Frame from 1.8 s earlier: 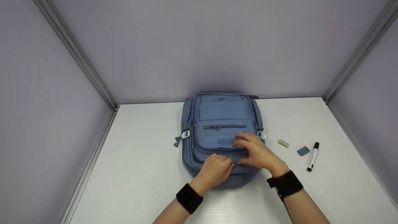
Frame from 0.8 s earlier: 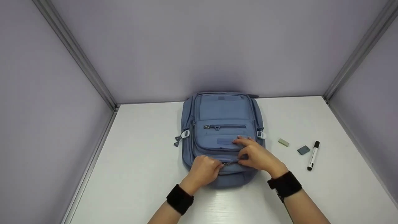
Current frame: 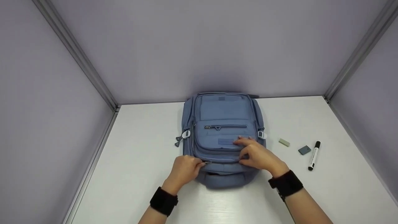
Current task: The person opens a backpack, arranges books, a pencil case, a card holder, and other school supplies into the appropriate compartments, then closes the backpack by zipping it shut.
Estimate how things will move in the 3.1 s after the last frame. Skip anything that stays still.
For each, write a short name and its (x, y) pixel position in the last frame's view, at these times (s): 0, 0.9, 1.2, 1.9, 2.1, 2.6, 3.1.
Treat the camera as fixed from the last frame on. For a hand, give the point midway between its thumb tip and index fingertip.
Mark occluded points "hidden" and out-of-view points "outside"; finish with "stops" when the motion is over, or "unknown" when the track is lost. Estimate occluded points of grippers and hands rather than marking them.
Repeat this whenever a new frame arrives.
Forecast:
left hand: (204, 163) (191, 159) (188, 157) (185, 145) (185, 143) (191, 146) (189, 145)
right hand: (240, 160) (241, 160) (241, 160) (241, 160) (241, 160) (231, 160) (225, 160)

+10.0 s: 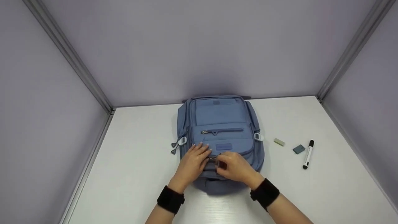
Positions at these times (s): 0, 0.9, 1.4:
right hand: (218, 165) (224, 160) (242, 158)

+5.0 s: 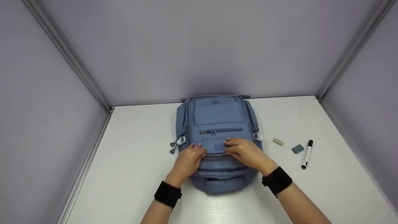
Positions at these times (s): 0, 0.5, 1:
left hand: (206, 151) (205, 145) (204, 138)
right hand: (226, 151) (226, 141) (229, 133)

